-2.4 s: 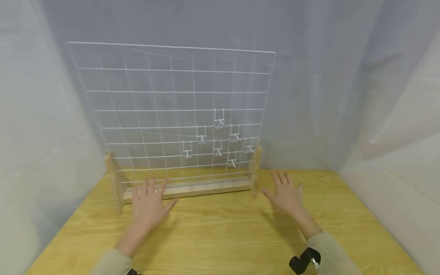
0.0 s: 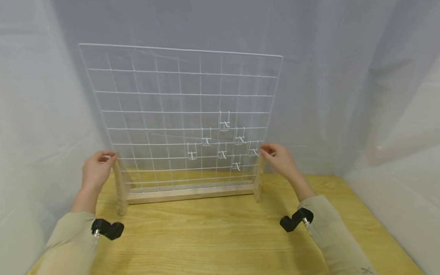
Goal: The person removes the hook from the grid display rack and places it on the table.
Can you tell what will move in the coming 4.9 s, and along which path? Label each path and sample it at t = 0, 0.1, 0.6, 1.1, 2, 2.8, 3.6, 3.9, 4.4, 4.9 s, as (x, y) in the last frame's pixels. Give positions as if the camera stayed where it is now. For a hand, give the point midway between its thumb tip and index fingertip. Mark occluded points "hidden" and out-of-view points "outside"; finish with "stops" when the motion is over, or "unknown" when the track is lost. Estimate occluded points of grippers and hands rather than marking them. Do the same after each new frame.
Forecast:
white wire display hook: (254, 151) (254, 151) (254, 151) (254, 151) (254, 150) (255, 153) (237, 177) (226, 184) (206, 199) (196, 210)
right hand: (254, 149) (253, 149) (249, 147) (246, 148) (249, 149) (250, 152) (236, 180) (225, 186) (207, 199) (196, 209)

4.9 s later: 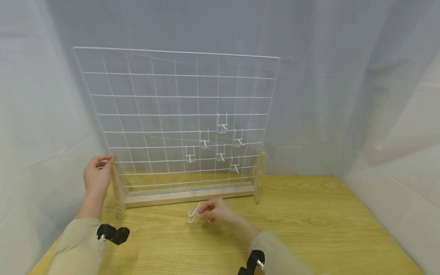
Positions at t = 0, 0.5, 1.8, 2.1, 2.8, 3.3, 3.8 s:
white wire display hook: (195, 213) (187, 220) (189, 225) stops
right hand: (195, 213) (188, 218) (189, 223) (193, 220) (207, 207) (219, 197) (226, 185)

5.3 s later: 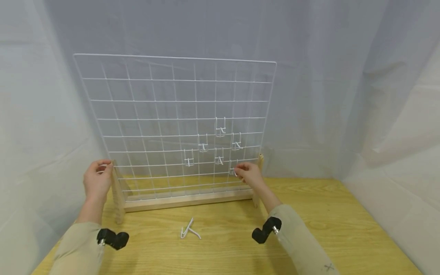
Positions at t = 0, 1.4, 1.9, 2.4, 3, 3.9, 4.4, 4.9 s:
white wire display hook: (233, 170) (233, 168) (232, 172) (226, 180) (218, 188) (211, 209) (208, 218) (208, 222)
right hand: (229, 168) (229, 168) (227, 172) (223, 181) (217, 191) (210, 209) (208, 216) (207, 219)

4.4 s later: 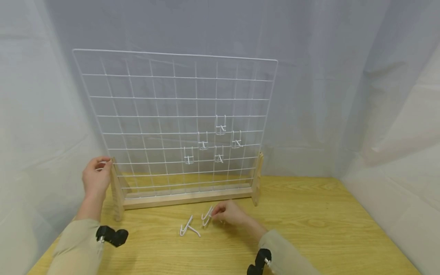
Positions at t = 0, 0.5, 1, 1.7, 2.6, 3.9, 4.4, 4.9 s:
right hand: (207, 214) (206, 217) (206, 219) (207, 221) (214, 208) (221, 185) (220, 176) (220, 168)

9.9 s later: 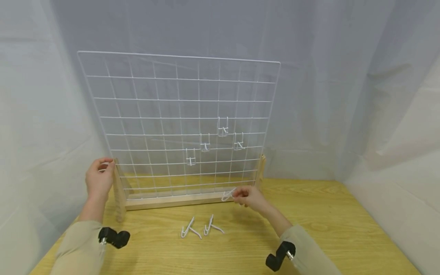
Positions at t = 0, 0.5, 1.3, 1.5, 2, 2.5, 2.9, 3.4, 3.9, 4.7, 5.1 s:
white wire display hook: (229, 195) (233, 201) (232, 211) (231, 213) (232, 219) (232, 220) (232, 221) stops
right hand: (228, 196) (232, 201) (232, 210) (231, 212) (231, 216) (230, 219) (229, 220) (231, 221) (235, 207) (238, 189) (239, 181)

